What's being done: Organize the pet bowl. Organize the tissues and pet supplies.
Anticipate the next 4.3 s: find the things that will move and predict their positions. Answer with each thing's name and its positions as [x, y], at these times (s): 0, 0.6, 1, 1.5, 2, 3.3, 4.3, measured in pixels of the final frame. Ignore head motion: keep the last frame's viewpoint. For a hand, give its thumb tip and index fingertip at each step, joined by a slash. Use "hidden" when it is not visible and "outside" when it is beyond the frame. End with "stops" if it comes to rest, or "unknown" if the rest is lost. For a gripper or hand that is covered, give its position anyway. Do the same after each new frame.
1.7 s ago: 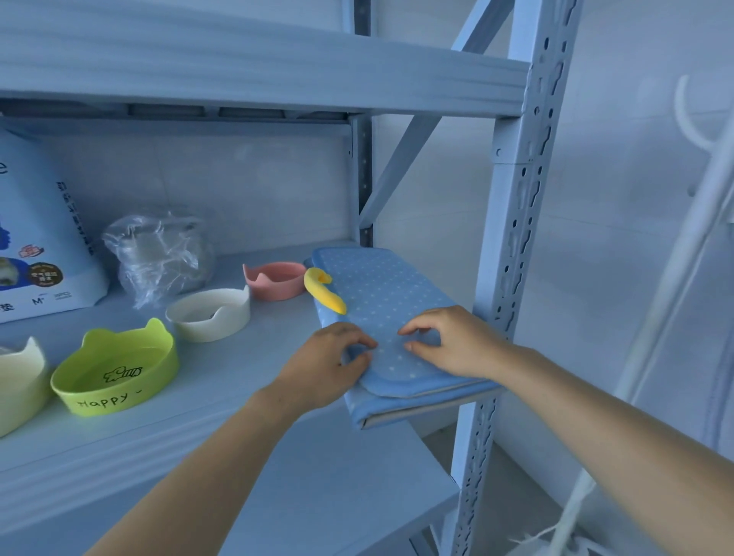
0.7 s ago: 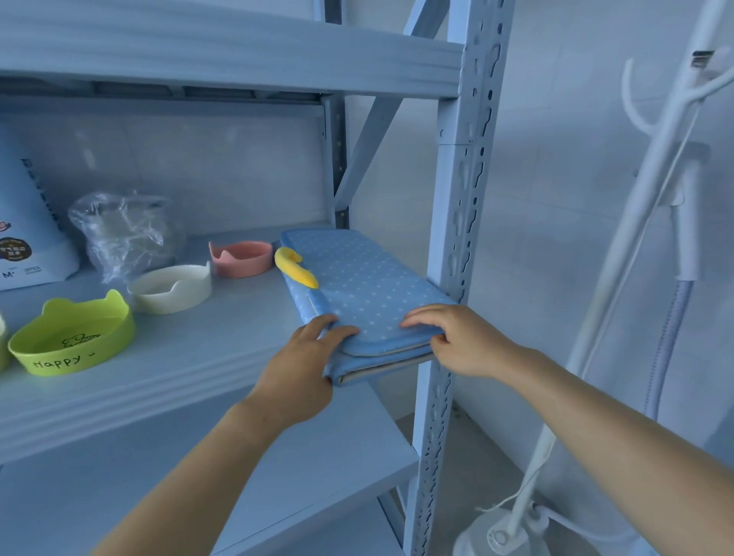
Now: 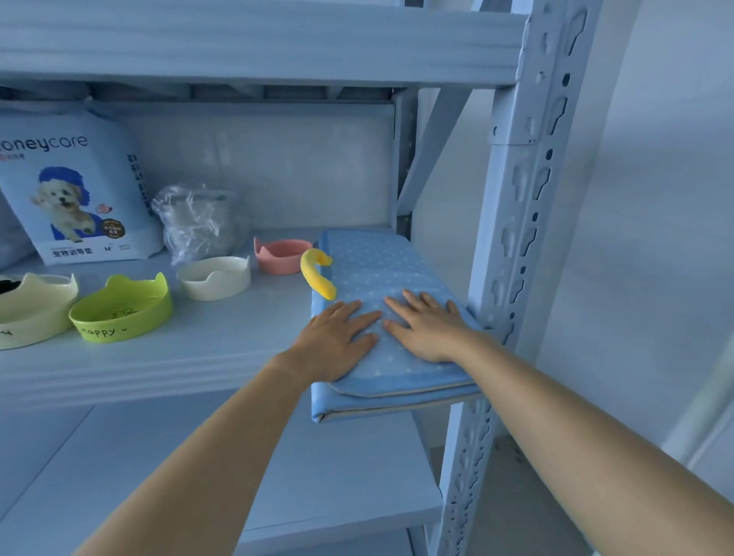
left hand: [375, 332]/[379, 307] [378, 307]/[380, 291] [379, 310]/[378, 292] [369, 306]/[372, 292] [257, 281]/[267, 278] outside outside
right hand: [383, 322]/[385, 295] [383, 307]/[381, 287] [383, 310]/[380, 289] [381, 308]/[381, 288] [286, 281]/[284, 272] outside outside

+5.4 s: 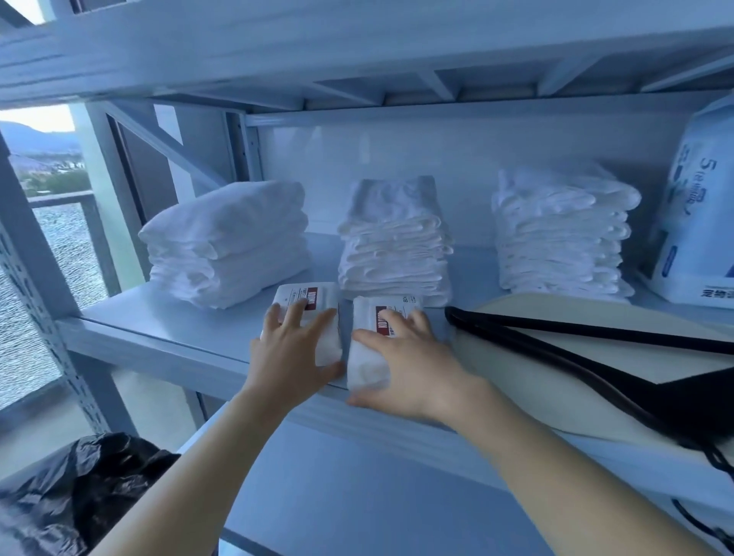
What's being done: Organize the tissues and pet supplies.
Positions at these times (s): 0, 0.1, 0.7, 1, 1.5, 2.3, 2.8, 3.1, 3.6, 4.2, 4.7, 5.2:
white tissue pack with red label: [307, 321] [308, 319] [310, 328] [311, 329] [317, 344] [400, 412] hidden hidden hidden outside outside outside
white tissue pack with red label: [383, 335] [383, 336] [391, 337] [393, 338] [397, 346] [490, 400] outside hidden hidden outside outside outside
left hand: [347, 364]/[333, 307] [348, 363]/[336, 309] [355, 376]/[336, 316] [343, 374]/[338, 319] [368, 398]/[345, 328] [372, 450]/[404, 377] outside unknown
right hand: [345, 400]/[349, 334] [350, 398]/[349, 332] [359, 399]/[368, 329] [369, 396]/[374, 333] [359, 406]/[378, 337] [499, 442]/[487, 373] outside unknown

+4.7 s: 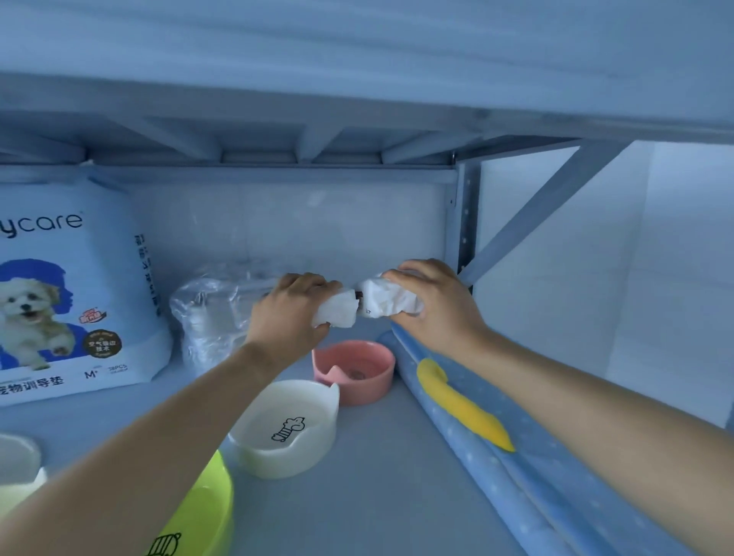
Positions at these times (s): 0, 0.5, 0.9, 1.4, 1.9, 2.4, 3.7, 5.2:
white tissue pack with red label: [334, 307] [342, 309] [342, 319] [332, 330] stops
white tissue pack with red label: [387, 297] [398, 304] [410, 301] [380, 294] [342, 309] [338, 301] [329, 294] [331, 295]
clear plastic bag of supplies: [220, 320] [220, 320] [220, 320] [220, 320] [220, 320] [220, 320] [220, 320] [240, 325]
left hand: [320, 323]/[336, 284] [333, 319]/[346, 289] [343, 336]/[343, 298] [320, 301]/[336, 275] [306, 312]/[334, 299] [323, 316]/[320, 292] [312, 303]/[329, 288] [235, 280]/[233, 272]
right hand: [392, 310]/[387, 276] [407, 315]/[402, 287] [419, 313]/[415, 284] [384, 305]/[383, 276] [353, 342]/[340, 304] [350, 324]/[343, 297] [348, 319]/[330, 293] [270, 298]/[261, 270]

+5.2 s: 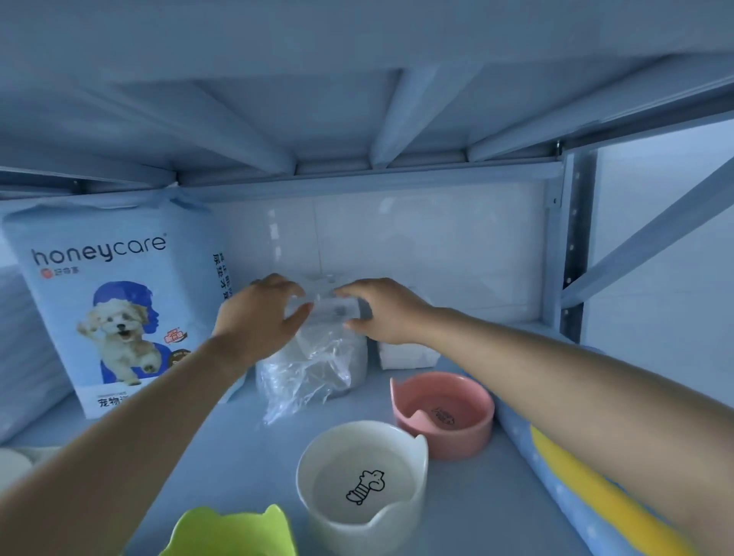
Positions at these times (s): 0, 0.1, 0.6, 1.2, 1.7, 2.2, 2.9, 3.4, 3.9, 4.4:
clear plastic bag of supplies: [312, 350] [311, 352] [314, 346] [330, 340] [322, 330] stops
blue honeycare pet pad package: [126, 304] [126, 304] [126, 304] [126, 304] [126, 304] [126, 304] [137, 305] [146, 303] [193, 296] [204, 293]
left hand: [307, 302]/[305, 292] [298, 326]/[294, 313] [303, 350]/[301, 328] [319, 335]/[322, 315] [287, 330]/[290, 289] [150, 337]/[161, 313] [64, 375]/[72, 315] [94, 387]/[78, 314] [137, 375]/[144, 308] [144, 364]/[180, 329]
right hand: [343, 322]/[334, 290] [322, 332]/[320, 306] [322, 348]/[318, 316] [347, 333]/[331, 316] [313, 322]/[319, 295] [189, 328]/[194, 295] [187, 355]/[163, 332] [216, 372]/[174, 341] [236, 363]/[203, 332] [251, 363]/[220, 335]

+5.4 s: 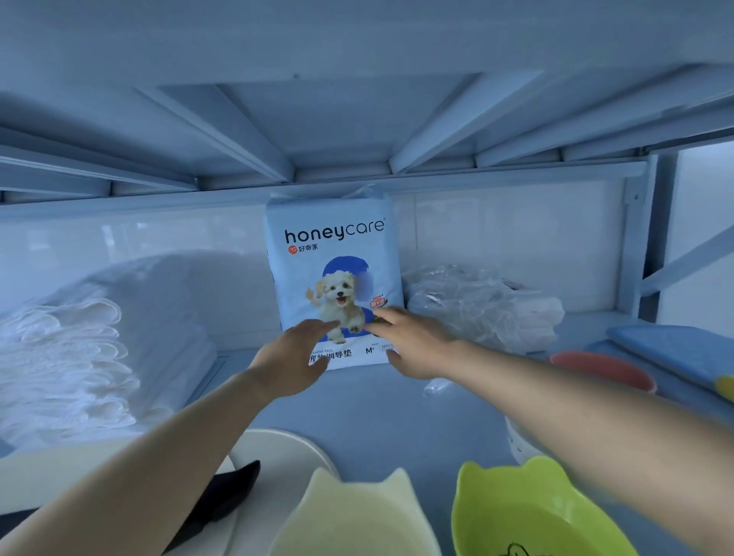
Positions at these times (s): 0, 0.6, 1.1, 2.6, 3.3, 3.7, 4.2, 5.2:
small white cat-ear bowl: [525, 444] [525, 444] [525, 444] [522, 410] [542, 406] [567, 401] [567, 401] [522, 399]
pink cat-ear bowl: [603, 374] [603, 374] [603, 374] [603, 374] [607, 390] [608, 393] [597, 384] [579, 388]
left hand: [326, 353]/[337, 317] [410, 408]/[413, 385] [548, 444]/[552, 413] [518, 418]/[515, 415] [548, 385]/[554, 387] [570, 382]/[581, 374] [591, 387]/[588, 370] [540, 416]/[532, 392]
right hand: [388, 345]/[363, 320] [456, 375]/[433, 353] [596, 397]/[561, 386] [548, 416]/[536, 410] [592, 385]/[592, 376] [606, 403]/[605, 395] [644, 375]/[616, 391] [614, 404]/[599, 398]

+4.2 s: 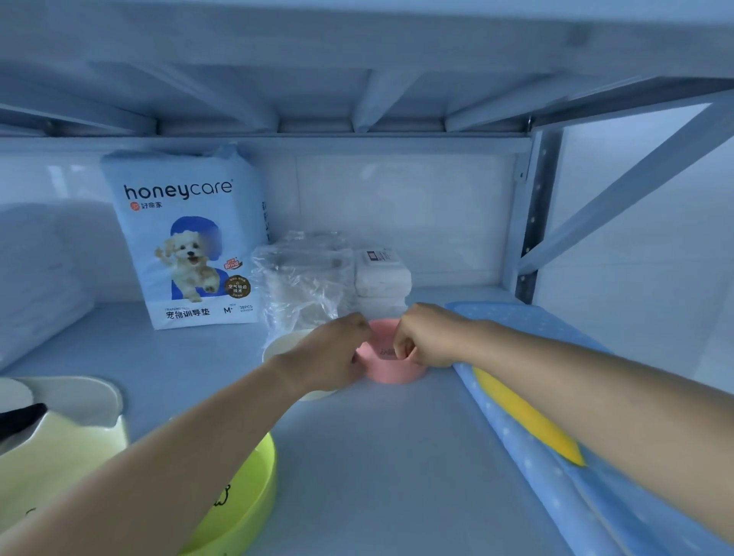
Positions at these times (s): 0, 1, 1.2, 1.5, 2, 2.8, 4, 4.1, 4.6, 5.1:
small white cat-ear bowl: [296, 361] [319, 361] [317, 362] [309, 361] stops
lime green 'Happy' bowl: [224, 499] [224, 499] [224, 499] [224, 499] [224, 499] [270, 504] [203, 454] [196, 457] [192, 459] [202, 429]
left hand: [365, 354]/[376, 339] [327, 377]/[333, 356] [329, 377]/[334, 354] [330, 370]/[329, 347] [193, 442]/[207, 425] [251, 478]/[264, 474] [155, 476]/[176, 476] [154, 490]/[171, 483] [161, 500]/[172, 483] [168, 464]/[196, 432]
right hand: [423, 346]/[400, 359] [394, 370]/[386, 364] [395, 372]/[388, 365] [359, 368]/[350, 345] [241, 448]/[232, 415] [324, 453]/[307, 456] [162, 514]/[204, 467] [170, 506]/[207, 442] [181, 511]/[209, 479] [196, 481]/[206, 438]

